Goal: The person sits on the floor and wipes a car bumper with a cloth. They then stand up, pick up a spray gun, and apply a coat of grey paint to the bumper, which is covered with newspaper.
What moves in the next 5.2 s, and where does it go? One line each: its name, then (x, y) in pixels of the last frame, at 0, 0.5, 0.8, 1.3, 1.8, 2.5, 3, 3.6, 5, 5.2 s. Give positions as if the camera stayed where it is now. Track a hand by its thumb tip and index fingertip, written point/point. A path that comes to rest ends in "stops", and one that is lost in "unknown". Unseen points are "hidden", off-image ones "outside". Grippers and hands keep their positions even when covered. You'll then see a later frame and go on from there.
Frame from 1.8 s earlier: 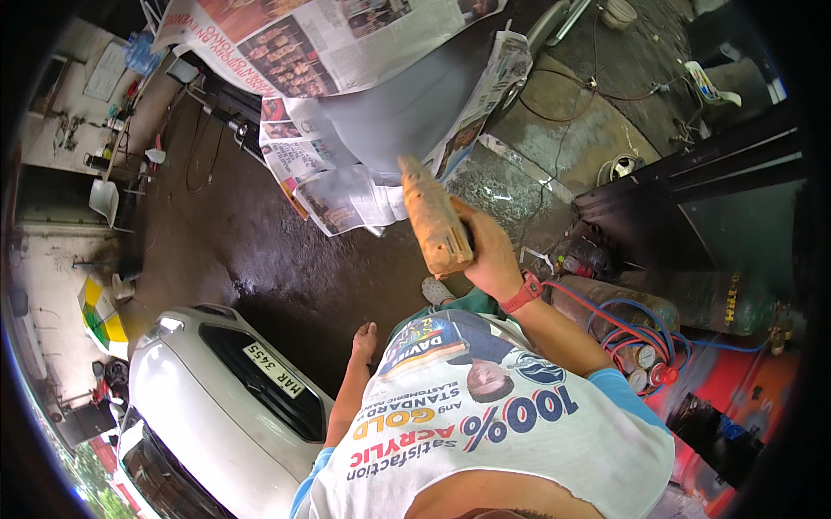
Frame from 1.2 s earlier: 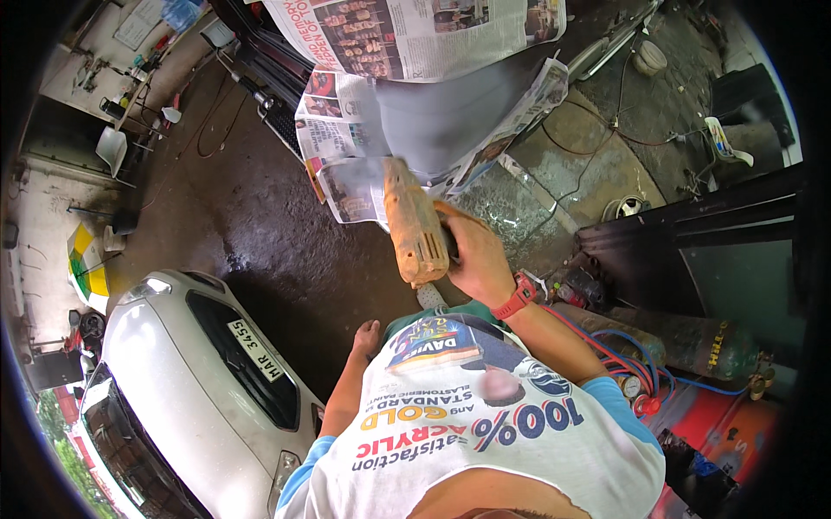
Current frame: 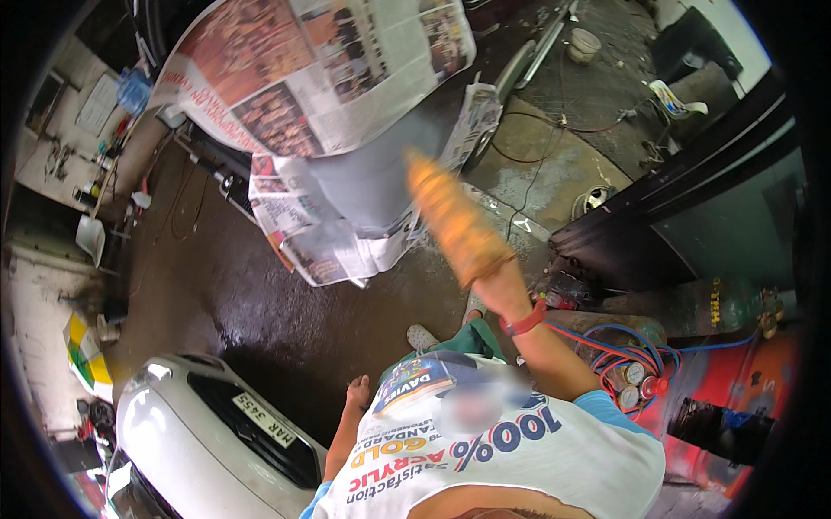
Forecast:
orange heat gun: (457, 221) (458, 232) (450, 252) (444, 233) (439, 293) (466, 270) (485, 223) (488, 187) (466, 240) (461, 273)
left hand: (367, 375)/(363, 376) (361, 365)/(358, 366) (366, 371)/(362, 372) (363, 363)/(361, 365) (389, 351)/(385, 353) (409, 357)/(403, 362) (411, 361)/(402, 365) (410, 360)/(403, 364) (420, 362)/(413, 365) (419, 363)/(413, 366)
right hand: (459, 261)/(460, 242) (466, 265)/(473, 243) (457, 283)/(464, 255) (455, 277)/(461, 237) (468, 298)/(456, 272) (493, 281)/(485, 261) (505, 244)/(501, 223) (497, 223)/(498, 197) (488, 256)/(480, 224) (490, 278)/(473, 256)

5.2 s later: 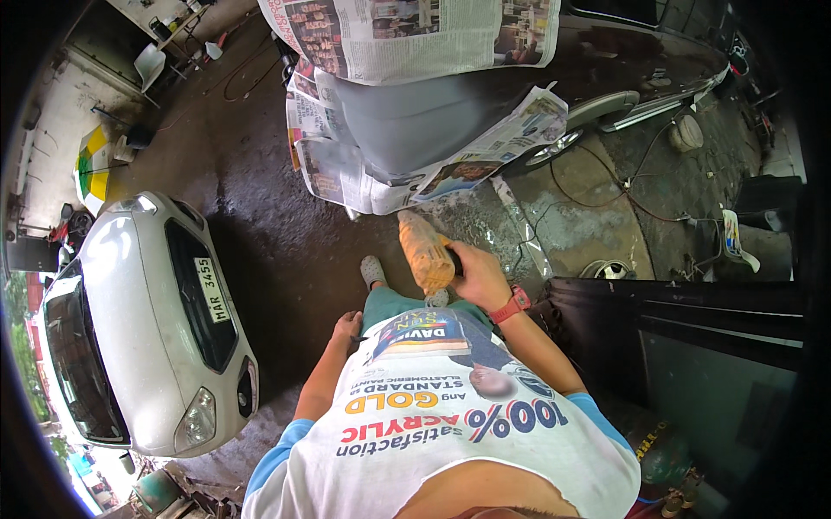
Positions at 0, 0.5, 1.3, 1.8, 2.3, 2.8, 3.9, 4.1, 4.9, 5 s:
orange heat gun: (426, 253) (392, 224) (355, 224) (344, 192) (386, 219) (414, 250) (362, 206) (381, 239) (432, 253) (445, 237)
right hand: (450, 274)/(447, 244) (427, 264)/(425, 229) (390, 253)/(385, 227) (381, 237)/(379, 201) (411, 255)/(413, 208) (436, 278)/(437, 246) (401, 239)/(398, 213) (410, 259)/(407, 233) (446, 276)/(448, 256) (453, 266)/(460, 246)

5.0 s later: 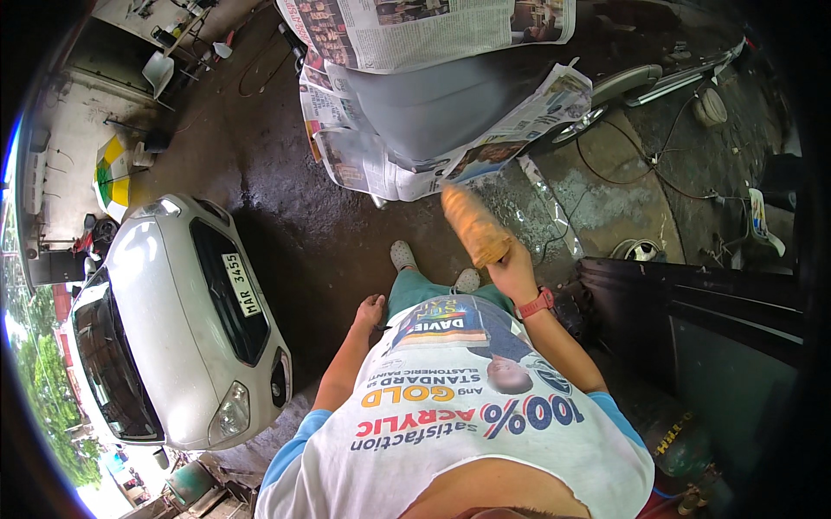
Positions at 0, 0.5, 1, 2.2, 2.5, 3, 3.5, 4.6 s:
orange heat gun: (474, 224) (429, 242) (430, 193) (498, 213) (478, 232) (445, 219) (502, 191) (437, 224)
left hand: (384, 296)/(377, 296) (386, 295)/(379, 295) (386, 300)/(379, 300) (388, 112)/(367, 97) (393, 143)/(389, 131) (336, 123)/(368, 101) (378, 152)/(407, 147) (390, 306)/(389, 311)
right hand: (483, 254)/(490, 233) (456, 266)/(455, 231) (438, 245)/(451, 208) (496, 263)/(519, 226) (492, 270)/(506, 236) (470, 249)/(466, 212) (493, 245)/(514, 207) (459, 251)/(458, 228)

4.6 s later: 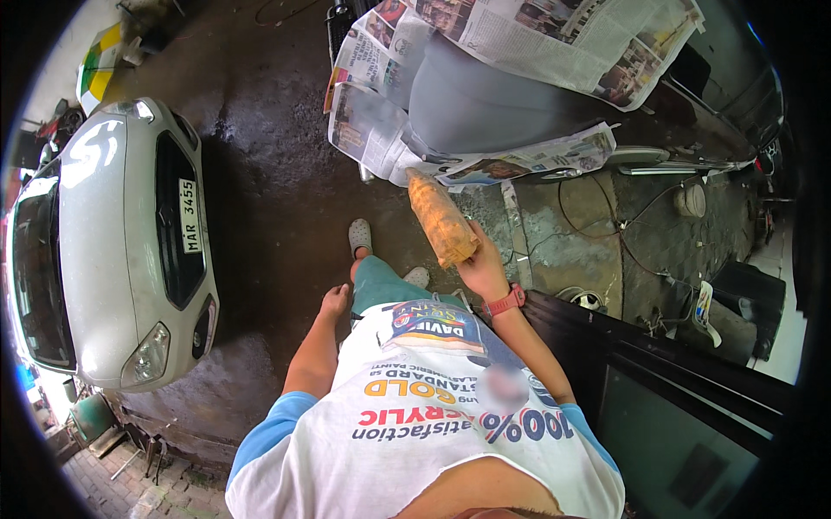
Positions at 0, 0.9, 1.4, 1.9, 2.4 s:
orange heat gun: (440, 219) (470, 200) (444, 180) (518, 204) (538, 200)
left hand: (346, 284)/(342, 288) (343, 275)/(337, 277) (341, 272)/(335, 272) (338, 275)/(331, 276) (340, 268)/(334, 268)
right hand: (453, 251)/(460, 229) (462, 236)/(484, 216) (450, 227)/(464, 194) (501, 243)/(519, 223) (524, 234)/(555, 214)

